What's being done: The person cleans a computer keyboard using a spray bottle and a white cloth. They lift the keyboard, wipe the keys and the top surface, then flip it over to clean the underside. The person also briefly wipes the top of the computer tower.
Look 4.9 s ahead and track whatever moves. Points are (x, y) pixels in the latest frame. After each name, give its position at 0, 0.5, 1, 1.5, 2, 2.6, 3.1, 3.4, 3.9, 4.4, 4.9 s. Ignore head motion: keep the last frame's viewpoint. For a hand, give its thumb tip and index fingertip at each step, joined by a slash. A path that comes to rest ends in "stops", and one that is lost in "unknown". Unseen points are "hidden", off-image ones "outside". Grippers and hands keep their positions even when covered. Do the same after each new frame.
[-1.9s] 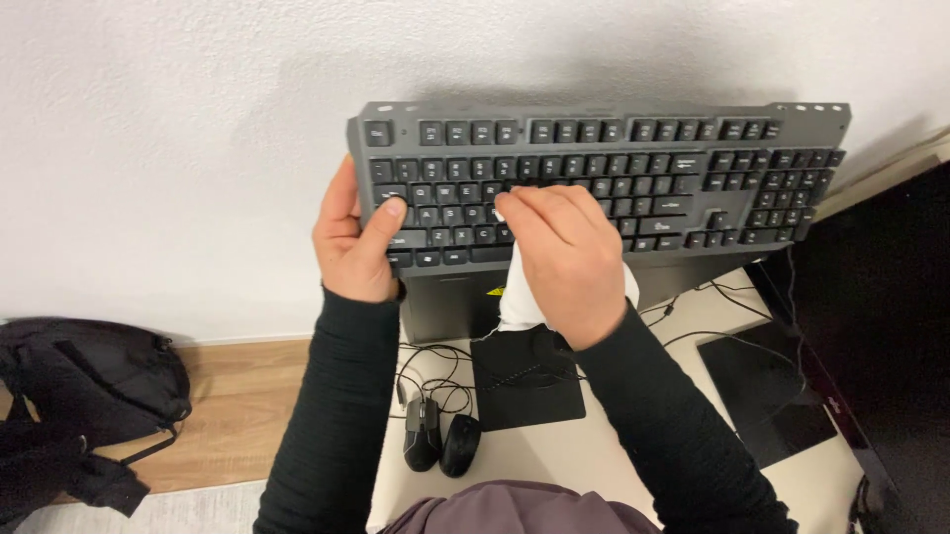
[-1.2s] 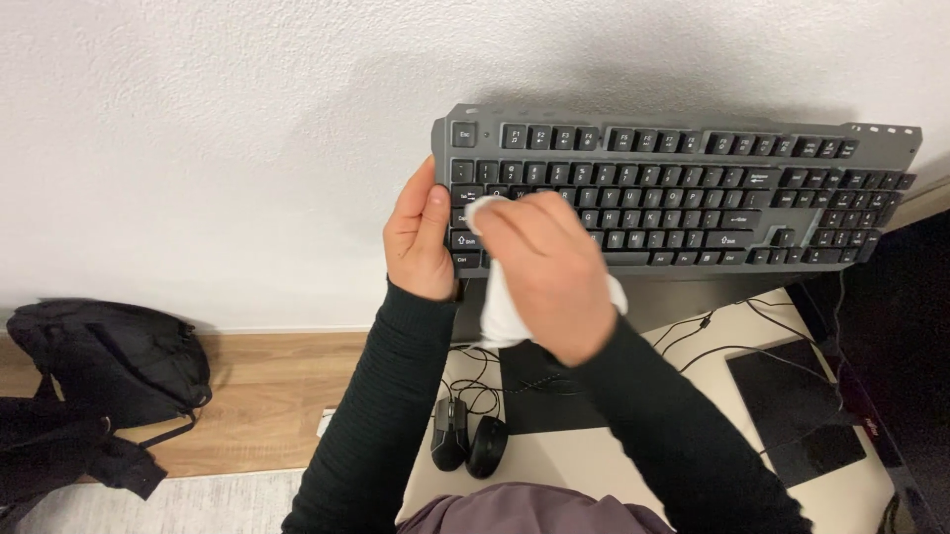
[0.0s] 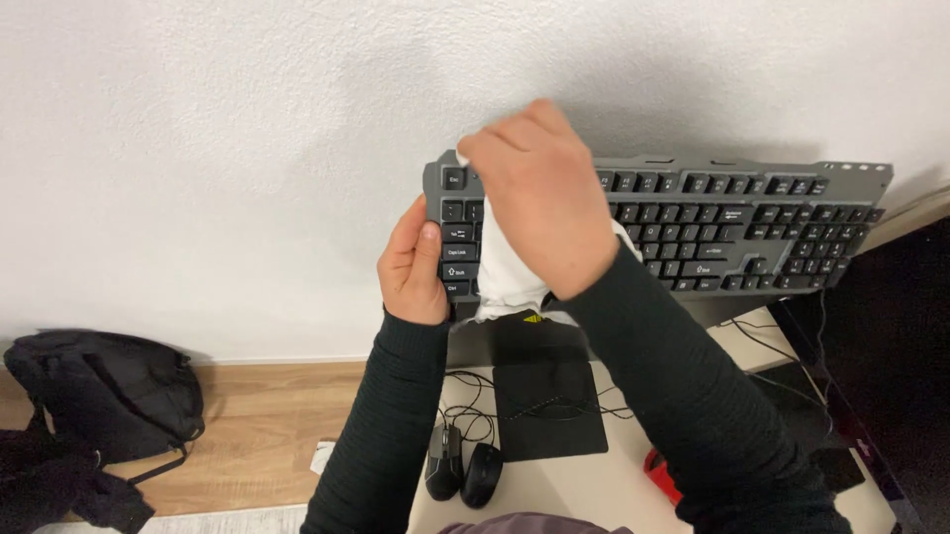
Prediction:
grey keyboard with black keys: (653, 234) (652, 226) (654, 225) (647, 222) (632, 227) (628, 228) (621, 223) (620, 223) (607, 237) (607, 247) (619, 250)
white cloth: (508, 270) (498, 275) (487, 269) (550, 306) (549, 294) (747, 284) (616, 308) (601, 314) (776, 314) (757, 315) (551, 331)
left hand: (430, 230)/(426, 194) (429, 223)/(426, 193) (432, 225)/(431, 197) (433, 221)/(452, 236) (410, 217)/(407, 191) (414, 218)/(408, 192) (421, 213)/(411, 190) (429, 216)/(411, 192) (429, 218)/(410, 192) (429, 213)/(411, 189) (430, 214)/(416, 201)
right hand: (473, 155)/(471, 156) (483, 172)/(483, 167) (465, 180)/(454, 166) (425, 219)/(409, 202) (571, 223)/(545, 197) (811, 233)/(808, 192) (533, 272)/(523, 238) (507, 309)/(487, 277) (829, 267)/(813, 235) (760, 268)/(770, 225) (479, 334)/(460, 303)

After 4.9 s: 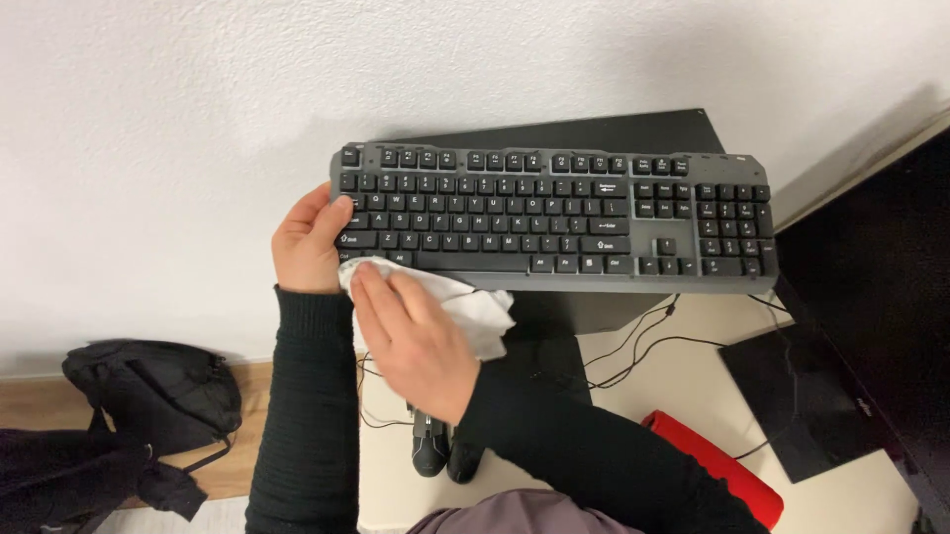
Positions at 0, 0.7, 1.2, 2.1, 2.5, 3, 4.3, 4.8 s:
grey keyboard with black keys: (552, 220) (548, 205) (554, 200) (557, 189) (546, 189) (547, 194) (563, 246) (581, 306)
white cloth: (457, 307) (567, 314) (556, 310) (458, 289) (534, 321) (580, 315) (671, 369) (710, 401)
left hand: (350, 202)/(338, 190) (335, 204)/(328, 191) (347, 213)/(336, 193) (355, 224)/(378, 202) (341, 222)/(353, 205) (392, 248)/(395, 251) (366, 316)/(403, 333) (350, 336)/(379, 307)
right hand: (382, 315)/(359, 287) (538, 295)/(521, 274) (520, 276)/(501, 260) (354, 287)/(337, 275) (533, 264)/(517, 253) (587, 258)/(572, 252) (753, 267)/(713, 254) (770, 290)/(748, 277)

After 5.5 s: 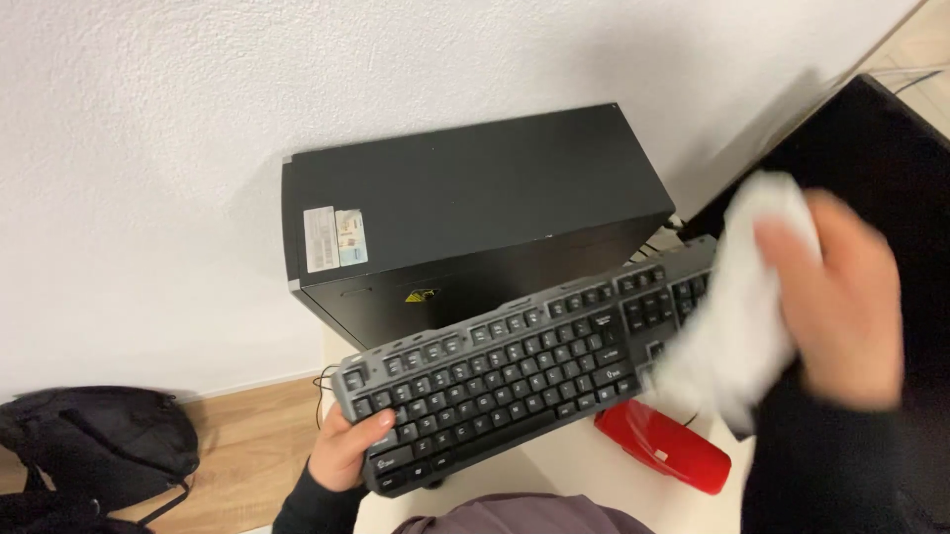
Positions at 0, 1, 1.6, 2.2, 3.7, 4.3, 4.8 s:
grey keyboard with black keys: (549, 363) (543, 391) (539, 366) (506, 326) (513, 261) (537, 247) (544, 254)
white cloth: (735, 304) (396, 231) (592, 198) (721, 316) (656, 193) (406, 287) (550, 240)
left hand: (391, 415)/(400, 380) (393, 441)/(402, 400) (388, 420)/(397, 380) (314, 363)/(326, 328) (337, 314)/(366, 318) (317, 315)/(369, 311) (377, 350)/(369, 318)
right hand: (755, 235)/(758, 251) (285, 222)/(318, 160) (652, 222)/(593, 182) (720, 297)/(726, 256) (681, 195)/(678, 157) (416, 314)/(409, 267) (577, 280)/(555, 231)

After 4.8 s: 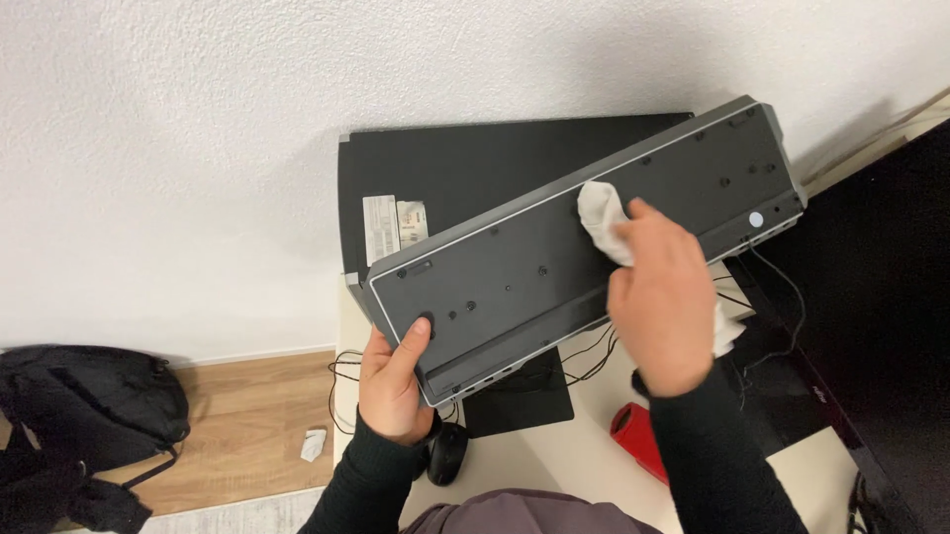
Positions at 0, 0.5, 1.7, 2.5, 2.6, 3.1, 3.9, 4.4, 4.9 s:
grey keyboard with black keys: (585, 252) (590, 249) (571, 204) stops
white cloth: (612, 230) (647, 305) (605, 404) (590, 387) stops
clear spray bottle with white and red nozzle: outside outside outside outside outside (796, 528) (658, 408) (577, 477) (774, 457)
left hand: (421, 324)/(414, 294) (412, 317)/(409, 289) (328, 211)/(283, 174) (675, 413)/(682, 411) (674, 412)/(681, 411) (638, 407)/(644, 406) (461, 409)/(473, 405) (446, 408)/(455, 403) (493, 396)/(503, 392)
right hand: (626, 276)/(610, 225) (533, 299)/(500, 277) (614, 379)/(616, 353) outside outside (840, 508)/(852, 504) (639, 319)/(636, 306) (480, 378)/(475, 370) (784, 423)/(813, 406)

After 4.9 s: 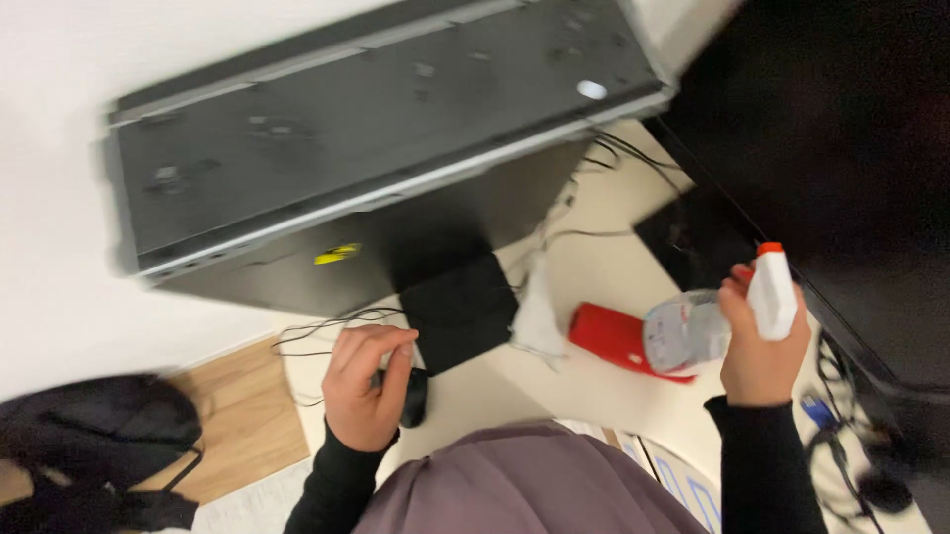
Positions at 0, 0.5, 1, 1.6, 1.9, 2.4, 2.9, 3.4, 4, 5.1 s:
grey keyboard with black keys: (386, 126) (386, 126) (386, 126) (386, 126) (386, 126) (386, 126) (382, 110) (384, 99) (378, 75) (353, 72)
white cloth: (537, 316) (537, 316) (537, 316) (539, 315) (540, 311) (710, 81) (622, 16) (383, 75) (304, 61) (189, 137)
clear spray bottle with white and red nozzle: (705, 326) (813, 341) (781, 359) (781, 371) (781, 371) (781, 371) hidden hidden hidden hidden
left hand: (403, 343)/(413, 336) (515, 316)/(526, 314) (496, 307)/(509, 303) (418, 331)/(428, 321) (276, 315)/(284, 305) (137, 212)/(131, 197) (116, 150)/(131, 133) (107, 171)/(84, 126) (139, 175)/(110, 127) (138, 165)/(120, 113)
right hand: (724, 290)/(752, 265) (832, 321)/(856, 312) (747, 374)/(794, 381) (553, 302)/(556, 295) (536, 307)/(560, 295) (719, 129)/(722, 87) (640, 52)/outside (423, 110)/(401, 82) (395, 95)/(361, 45) (168, 188)/(120, 160)

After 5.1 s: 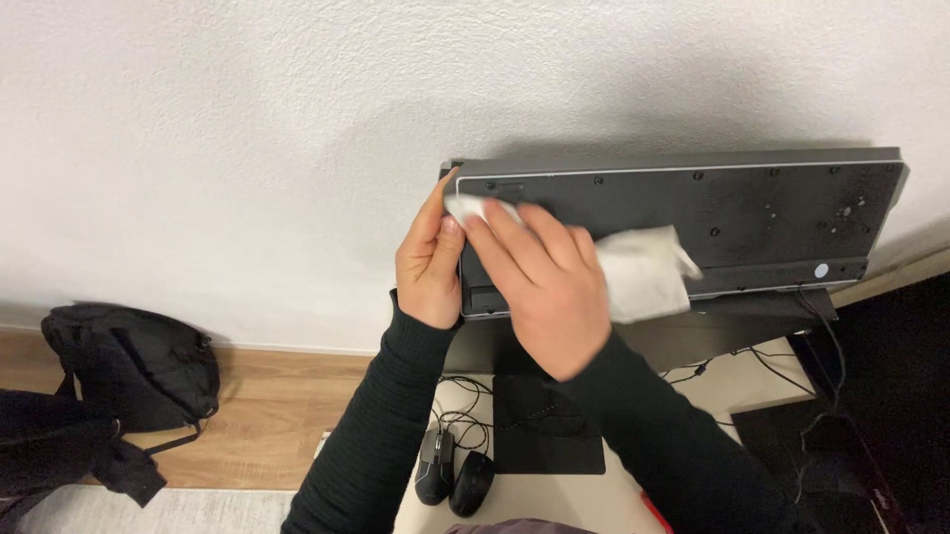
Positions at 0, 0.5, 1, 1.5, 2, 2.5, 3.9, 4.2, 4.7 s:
white cloth: (623, 270) (629, 287) (655, 296) (693, 307) (685, 334) (671, 350) (632, 335) (645, 330) (617, 355)
left hand: (449, 217)/(450, 174) (450, 214)/(447, 171) (449, 215)/(446, 172) (443, 214)/(441, 171) (436, 212)/(436, 172) (437, 215)/(436, 174) (442, 216)/(439, 172) (435, 218)/(435, 176) (432, 220)/(430, 180)
right hand: (491, 254)/(468, 221) (501, 258)/(480, 225) (529, 257)/(504, 224) (567, 302)/(540, 282) (564, 301)/(540, 281) (549, 285)/(533, 256) (492, 292)/(489, 283) (512, 304)/(500, 290) (522, 334)/(512, 319)

